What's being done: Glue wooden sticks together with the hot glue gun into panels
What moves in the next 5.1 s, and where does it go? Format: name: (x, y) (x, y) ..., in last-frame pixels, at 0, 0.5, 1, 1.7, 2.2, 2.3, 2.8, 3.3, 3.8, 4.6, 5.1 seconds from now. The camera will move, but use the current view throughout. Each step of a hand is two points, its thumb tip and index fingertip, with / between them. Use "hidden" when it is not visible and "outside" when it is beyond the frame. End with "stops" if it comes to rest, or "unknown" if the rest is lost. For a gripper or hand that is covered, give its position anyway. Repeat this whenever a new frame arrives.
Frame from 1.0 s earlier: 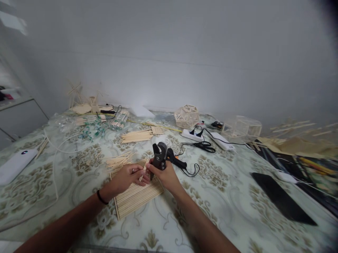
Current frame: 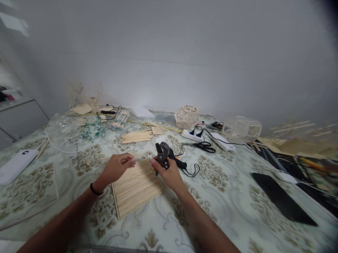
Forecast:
black hand cutters: (163, 156) (139, 173) (139, 176) (142, 168) (158, 156) (160, 155) (160, 155) (160, 155) (160, 156) (168, 152) (160, 154)
short wooden stick: (130, 161) hidden hidden (127, 157) (144, 168) (144, 168) (144, 165) (144, 167) (143, 165) (117, 146) hidden
left hand: (136, 160)/(135, 165) (125, 157)/(125, 159) (129, 156)/(129, 161) (130, 154)/(129, 157) (143, 170)/(143, 174) (144, 169)/(143, 174) (144, 168)/(145, 176) (145, 171)/(146, 176) (141, 169)/(141, 173) (121, 146)/(120, 149) (130, 142)/(128, 146)
right hand: (151, 159)/(151, 163) (147, 178)/(145, 178) (142, 183)/(143, 177) (147, 174)/(148, 172) (149, 162)/(149, 163) (150, 161)/(149, 162) (148, 161)/(148, 162) (147, 162)/(147, 164) (148, 161)/(147, 163) (156, 154)/(154, 157) (151, 159)/(150, 163)

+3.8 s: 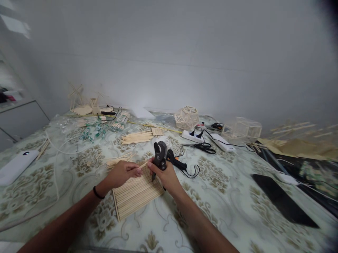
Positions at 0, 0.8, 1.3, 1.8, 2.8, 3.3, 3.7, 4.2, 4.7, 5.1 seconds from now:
black hand cutters: (160, 157) (168, 153) (160, 155) (159, 158) (166, 155) (164, 159) (171, 157) (163, 160) (158, 160) (157, 161)
short wooden stick: (143, 166) (117, 147) hidden hidden hidden (144, 168) (145, 169) (146, 170) (145, 179) (143, 181)
long wooden stick: hidden hidden hidden hidden (131, 143) (147, 165) (151, 164) (148, 167) (146, 172) (145, 174)
left hand: (141, 169)/(141, 174) (121, 147)/(120, 150) (131, 143)/(128, 147) (132, 144)/(133, 144) (128, 145)/(128, 147) (141, 170)/(141, 174) (143, 172)/(143, 176) (146, 173)/(147, 174) (148, 176)/(147, 182) (149, 174)/(149, 181)
right hand: (148, 162)/(147, 164) (156, 155)/(154, 157) (151, 159)/(150, 163) (153, 161)/(151, 165) (156, 157)/(154, 161) (150, 161)/(150, 165) (155, 159)/(155, 163) (149, 162)/(149, 168) (146, 164)/(148, 170) (145, 165)/(150, 174)

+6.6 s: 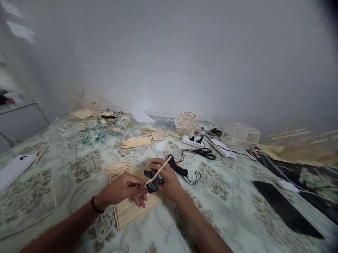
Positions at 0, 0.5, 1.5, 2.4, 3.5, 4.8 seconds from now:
black hand cutters: (154, 181) (153, 179) (148, 176) (143, 182) (170, 160) (163, 164)
short wooden stick: (139, 194) (138, 195) hidden hidden (133, 189) (144, 177)
long wooden stick: (157, 173) (158, 172) (144, 174) (141, 179) (151, 175) (147, 173)
left hand: (147, 188)/(147, 199) (147, 189)/(144, 198) (137, 175)/(142, 164) (138, 194)/(148, 170) (143, 180)/(142, 162) (147, 179)/(145, 187)
right hand: (153, 177)/(149, 169) (157, 177)/(152, 175) (151, 181)/(152, 180) (147, 186)/(143, 182) (154, 163)/(154, 168) (147, 169)/(150, 174)

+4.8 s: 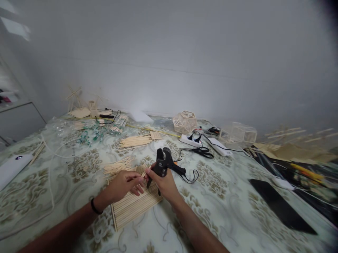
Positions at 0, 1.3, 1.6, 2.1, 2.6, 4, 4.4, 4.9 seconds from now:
long wooden stick: hidden hidden hidden hidden hidden hidden (128, 148) (149, 171)
left hand: (145, 178)/(143, 187) (144, 179)/(138, 182) (145, 180)/(139, 182) (131, 165)/(131, 168) (128, 161)/(128, 164) (123, 154)/(122, 155) (125, 151)/(125, 154) (142, 178)/(140, 184)
right hand: (145, 168)/(147, 173) (146, 168)/(146, 173) (146, 169)/(146, 173) (152, 163)/(153, 167) (153, 164)/(153, 168) (154, 164)/(153, 168) (154, 163)/(153, 168) (150, 166)/(152, 173)

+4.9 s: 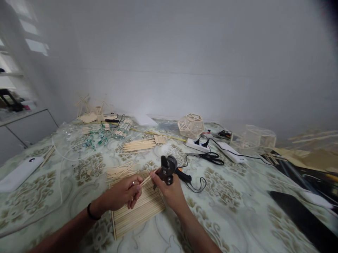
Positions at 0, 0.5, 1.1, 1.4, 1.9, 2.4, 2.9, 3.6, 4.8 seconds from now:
black hand cutters: (167, 170) (165, 170) (164, 171) (163, 172) (163, 176) (153, 185) (153, 182) (149, 182) (142, 187)
short wooden stick: (145, 181) (141, 189) (142, 188) (143, 186) (137, 192) (135, 202) (135, 199) hidden (133, 198)
long wooden stick: (149, 177) (145, 182) (147, 181) (147, 181) (145, 179) (158, 177) (150, 180) (146, 179) (139, 185)
left hand: (143, 185)/(140, 191) (144, 188)/(141, 191) (145, 187)/(146, 194) (145, 187)/(146, 193) (142, 187)/(144, 196) (144, 196)/(145, 205) (142, 193)/(144, 200) (134, 179)/(140, 172) (136, 200)/(144, 179)
right hand: (151, 172)/(153, 179) (149, 173)/(153, 181) (148, 175)/(150, 180) (147, 177)/(148, 181) (168, 181)/(159, 169) (157, 185)/(151, 177) (159, 186)/(154, 183) (153, 188)/(153, 187) (149, 192)/(146, 190)

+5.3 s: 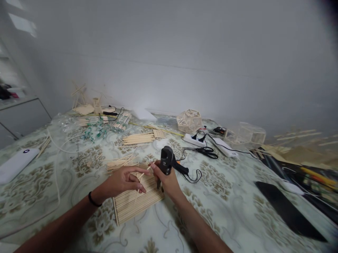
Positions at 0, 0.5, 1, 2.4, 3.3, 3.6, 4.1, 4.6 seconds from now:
black hand cutters: (166, 161) (163, 162) (160, 164) (161, 165) (153, 175) (153, 177) (153, 174) (166, 163)
short wooden stick: (139, 186) (138, 176) hidden (141, 180) (137, 190) (137, 192) (138, 190) (127, 162)
long wooden stick: (146, 171) (146, 175) (145, 174) (144, 175) (143, 182) (145, 182) (142, 183) (130, 162)
left hand: (144, 187)/(149, 175) (142, 175)/(142, 164) (144, 177)/(147, 170) (146, 178)/(147, 180) (146, 183)/(144, 193) (146, 185)/(145, 195) (145, 185)/(143, 195) (133, 162)/(132, 165)
right hand: (151, 163)/(150, 168) (150, 166)/(153, 175) (145, 169)/(147, 175) (146, 168)/(148, 173) (158, 174)/(150, 166) (158, 173)/(150, 167) (155, 170)/(157, 177) (159, 163)/(165, 175)

